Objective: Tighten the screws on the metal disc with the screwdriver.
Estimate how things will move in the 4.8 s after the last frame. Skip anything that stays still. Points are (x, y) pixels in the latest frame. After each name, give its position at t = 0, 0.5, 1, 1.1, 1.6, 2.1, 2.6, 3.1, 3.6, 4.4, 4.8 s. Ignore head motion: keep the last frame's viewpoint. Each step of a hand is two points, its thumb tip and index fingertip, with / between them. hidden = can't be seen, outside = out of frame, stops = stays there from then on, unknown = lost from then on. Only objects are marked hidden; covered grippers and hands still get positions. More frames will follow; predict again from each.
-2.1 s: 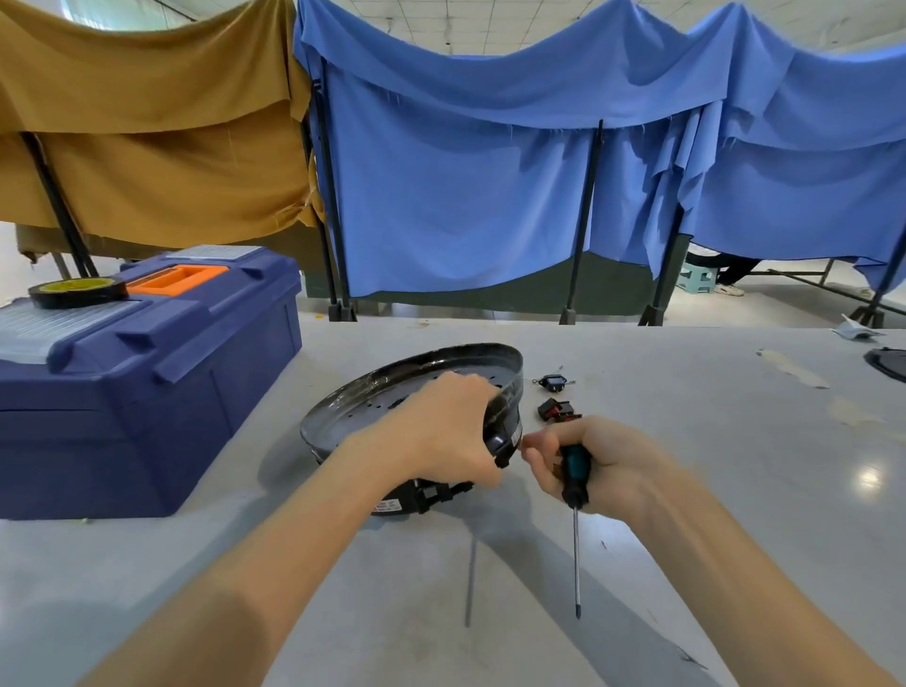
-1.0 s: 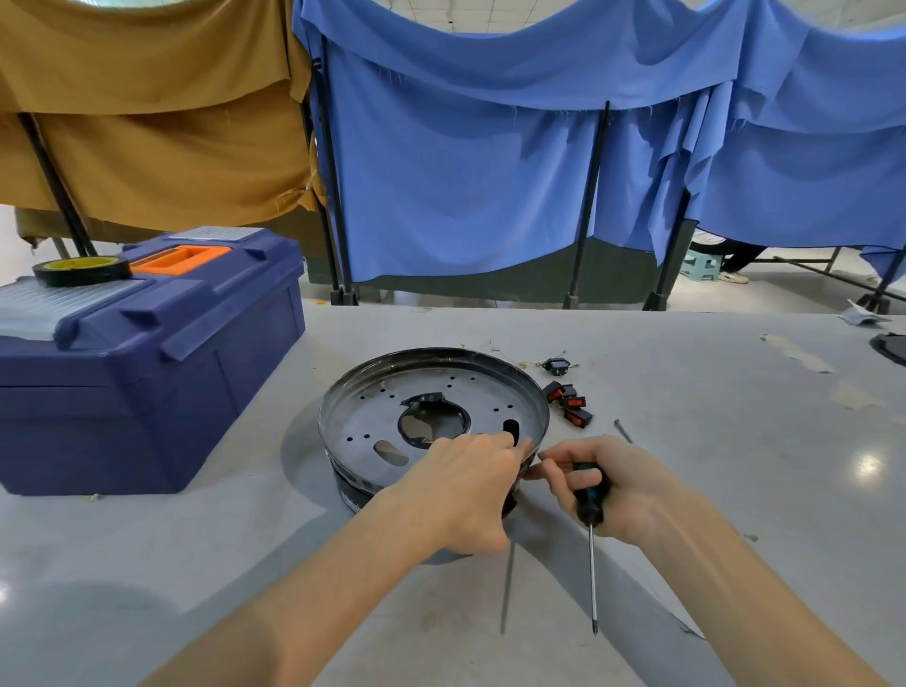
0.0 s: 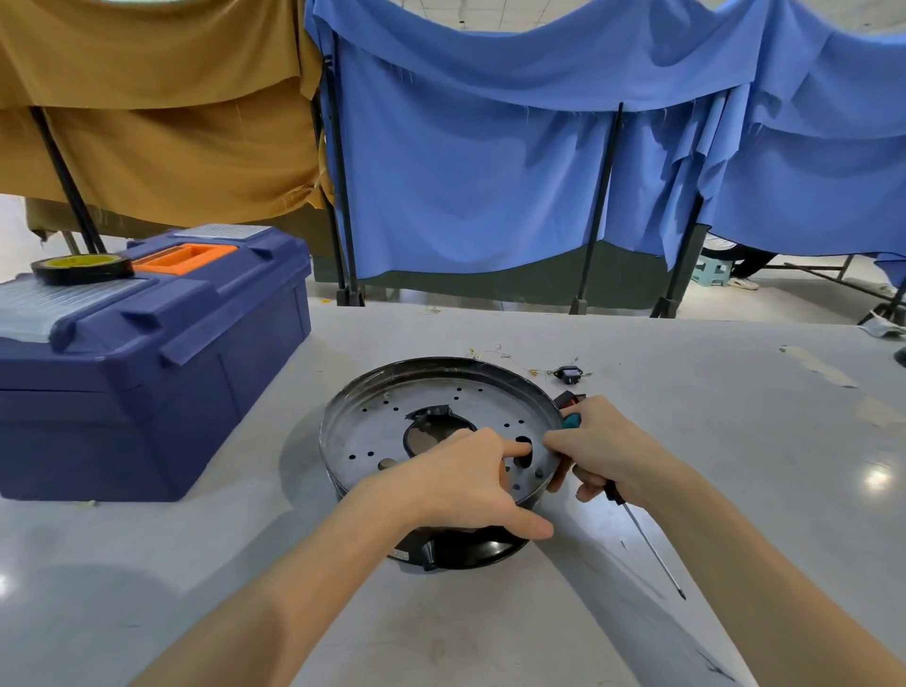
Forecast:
round black cooker base with perforated metal disc: (443, 449) (438, 471) (445, 489) stops
screwdriver with teal and black handle: (616, 494) (629, 507) (651, 516) (662, 496) (619, 412) (605, 423) (579, 422) (573, 427) stops
left hand: (551, 522)/(529, 440) (542, 494)/(548, 446) (551, 531)/(558, 463) (548, 530)/(555, 466) (549, 528)/(558, 470) (550, 529)/(558, 472) (551, 529)/(560, 470) (581, 465)/(581, 421) (577, 420)/(594, 406) (598, 440)/(586, 414) (580, 433)/(570, 415)
right hand: (555, 444)/(561, 440) (558, 458)/(570, 457) (563, 467)/(580, 474) (556, 440)/(579, 469) (621, 305)/(644, 347) (600, 329)/(622, 364) (576, 323)/(553, 373) (537, 351)/(562, 376) (553, 352)/(556, 349) (532, 323)/(577, 359) (532, 342)/(587, 344)

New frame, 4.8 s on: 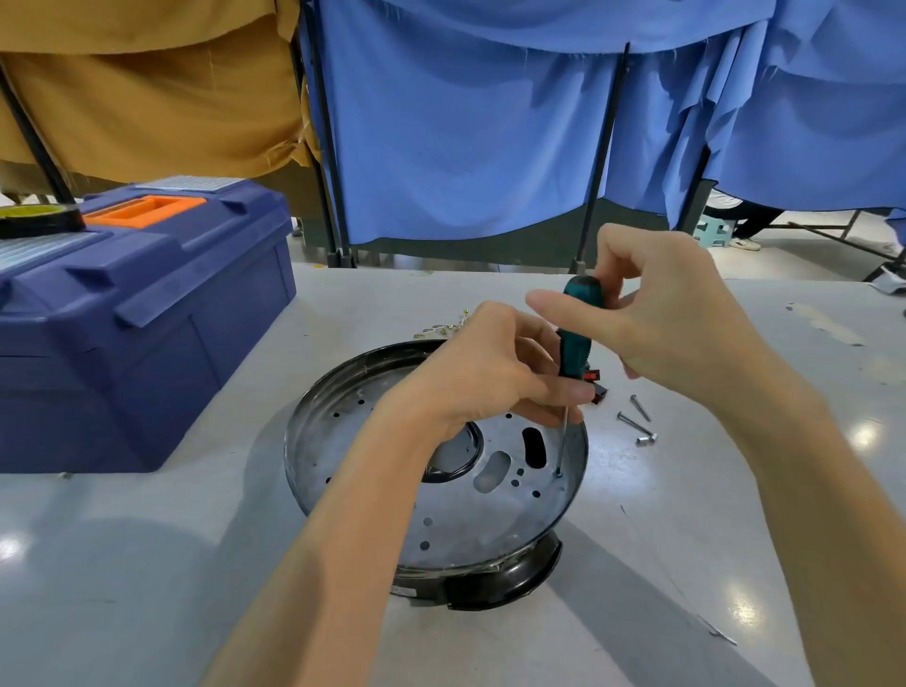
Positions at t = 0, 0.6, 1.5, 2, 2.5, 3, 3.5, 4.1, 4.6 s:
screwdriver with teal and black handle: (569, 384) (581, 387) (577, 387) (574, 386) (577, 390) (588, 390) (592, 394) (594, 389) (573, 385)
left hand: (581, 395)/(570, 376) (588, 397)/(571, 371) (584, 397)/(574, 384) (603, 396)/(596, 383) (547, 503)/(499, 440) (546, 503)/(506, 437) (543, 502)/(506, 440) (612, 412)/(598, 406) (564, 494)/(542, 432)
right hand: (529, 295)/(591, 297) (541, 304)/(587, 311) (550, 308)/(567, 319) (527, 292)/(572, 325) (564, 350)/(550, 321) (562, 332)/(593, 330) (582, 315)/(634, 325) (559, 314)/(612, 335) (534, 305)/(572, 320)

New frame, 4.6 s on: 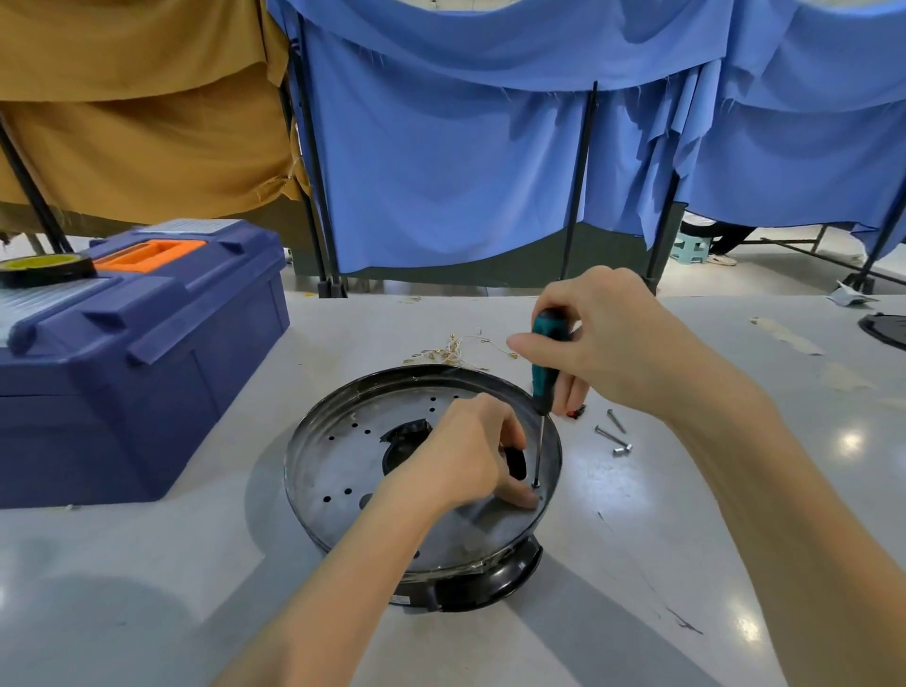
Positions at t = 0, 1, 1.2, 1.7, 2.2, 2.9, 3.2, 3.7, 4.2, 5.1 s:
screwdriver with teal and black handle: (542, 402) (620, 341) (651, 345) (569, 423) (619, 467) (607, 449) (621, 445) (632, 453) (643, 444) (547, 438)
left hand: (543, 502)/(523, 446) (546, 482)/(538, 468) (531, 471)/(531, 471) (525, 459)/(529, 456) (493, 445)/(462, 392) (327, 409)/(323, 400) (354, 394)/(346, 383) (341, 411)/(325, 396) (343, 400)/(330, 404) (497, 541)/(513, 521)
right hand: (505, 333)/(539, 345) (645, 240)/(664, 295) (669, 261)/(671, 286) (547, 427)/(556, 437) (557, 427)/(534, 405) (539, 421)/(529, 408) (521, 417)/(550, 428) (551, 423)/(571, 429) (534, 412)/(567, 438) (548, 304)/(570, 353)

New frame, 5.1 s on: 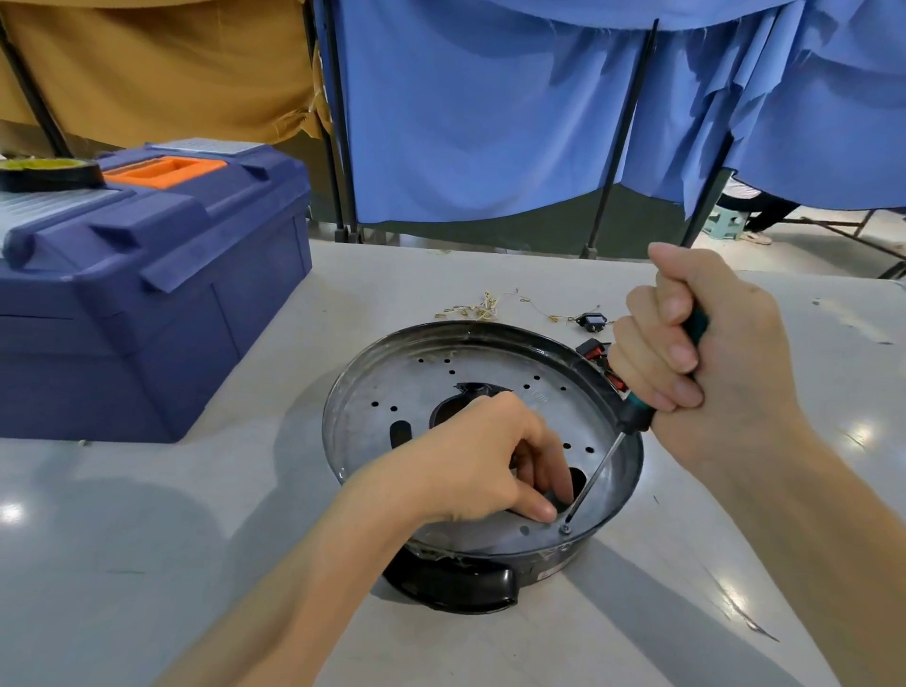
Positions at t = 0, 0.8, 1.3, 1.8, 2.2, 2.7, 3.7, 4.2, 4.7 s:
screwdriver with teal and black handle: (636, 415) (629, 421) (604, 435) (604, 430) (598, 422) (611, 422) (579, 426) (591, 421) (585, 417)
left hand: (550, 521)/(574, 503) (546, 517)/(558, 503) (518, 506)/(552, 501) (554, 525)/(570, 500) (594, 474)/(583, 493) (606, 486)/(607, 484) (591, 451)/(609, 446) (599, 429)/(628, 447) (595, 420)/(622, 433)
right hand: (651, 253)/(683, 314) (645, 253)/(680, 330) (612, 304)/(568, 351) (586, 266)/(641, 366) (567, 274)/(558, 279) (583, 323)/(625, 331) (559, 349)/(549, 320) (549, 312)/(561, 325) (532, 314)/(579, 349)

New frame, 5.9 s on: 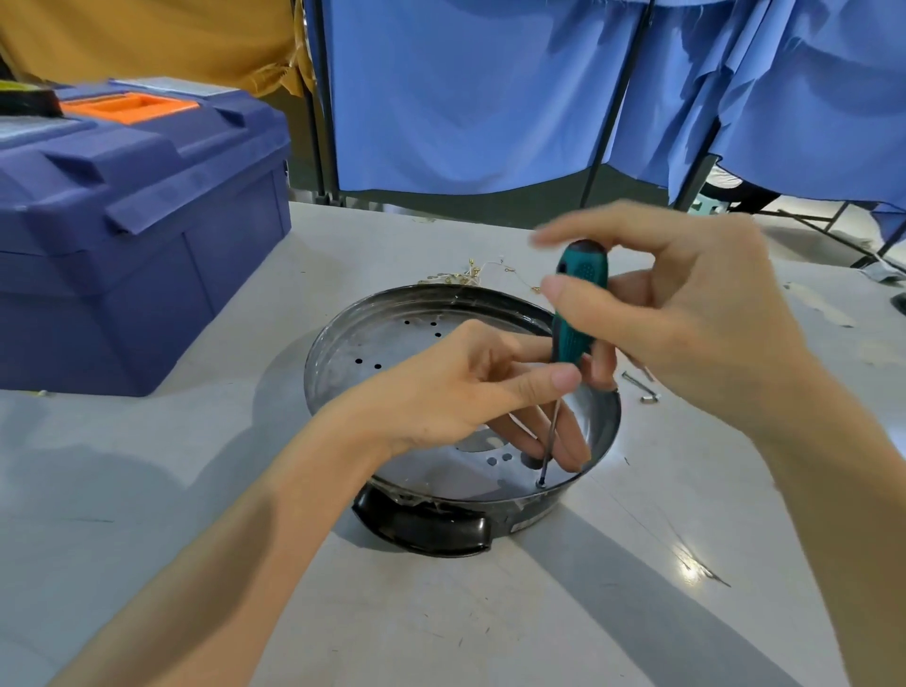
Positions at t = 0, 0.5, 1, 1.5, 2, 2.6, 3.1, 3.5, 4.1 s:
screwdriver with teal and black handle: (566, 368) (574, 371) (577, 372) (565, 373) (579, 374) stops
left hand: (573, 374)/(602, 383) (575, 372)/(602, 386) (575, 379)/(602, 384) (591, 384)/(596, 391) (594, 393)/(604, 382) (584, 398)/(591, 398) (586, 387)/(606, 375) (588, 378)/(611, 388) (597, 386)/(610, 397)
right hand: (541, 274)/(542, 255) (543, 249)/(571, 294) (551, 244)/(567, 288) (526, 268)/(572, 311) (565, 252)/(597, 292) (551, 265)/(593, 310) (561, 254)/(588, 292) (545, 262)/(562, 294) (544, 264)/(562, 287)

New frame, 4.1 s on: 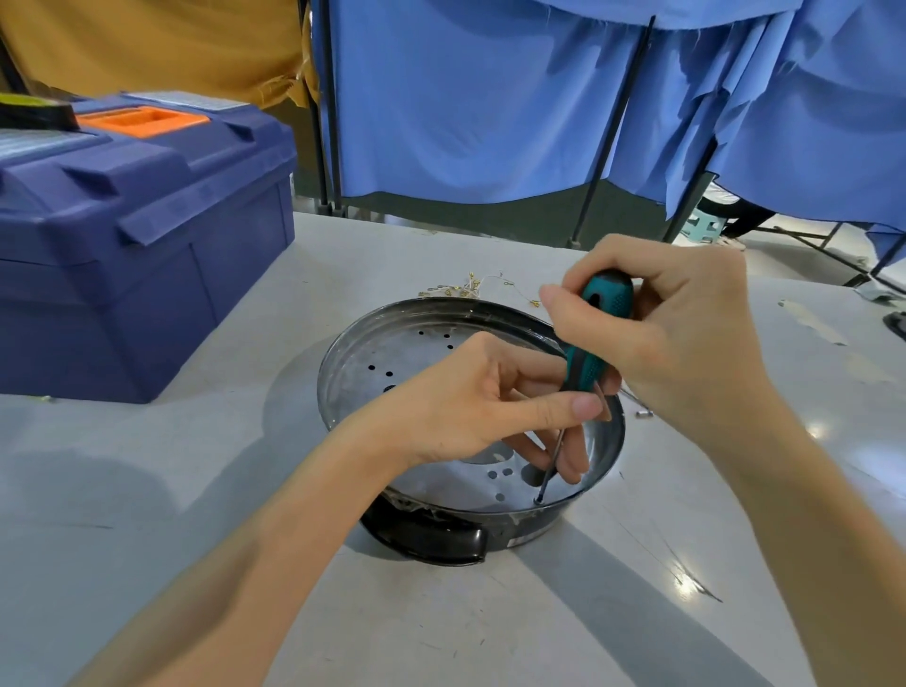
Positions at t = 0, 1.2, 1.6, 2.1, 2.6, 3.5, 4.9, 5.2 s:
screwdriver with teal and black handle: (576, 392) (584, 396) (586, 399) (580, 400) (581, 398) (740, 360) (642, 371) (685, 406)
left hand: (593, 402)/(605, 413) (583, 406)/(601, 419) (591, 420)/(615, 414) (583, 418)/(606, 409) (576, 411)/(605, 413) (548, 509)/(552, 486) (521, 434)/(465, 327) (512, 443)/(471, 346)
right hand: (543, 283)/(560, 306) (546, 289)/(553, 302) (569, 272)/(610, 344) (575, 261)/(599, 326) (559, 284)/(576, 310) (686, 240)/(693, 282) (585, 345)/(588, 365) (597, 348)/(608, 376)

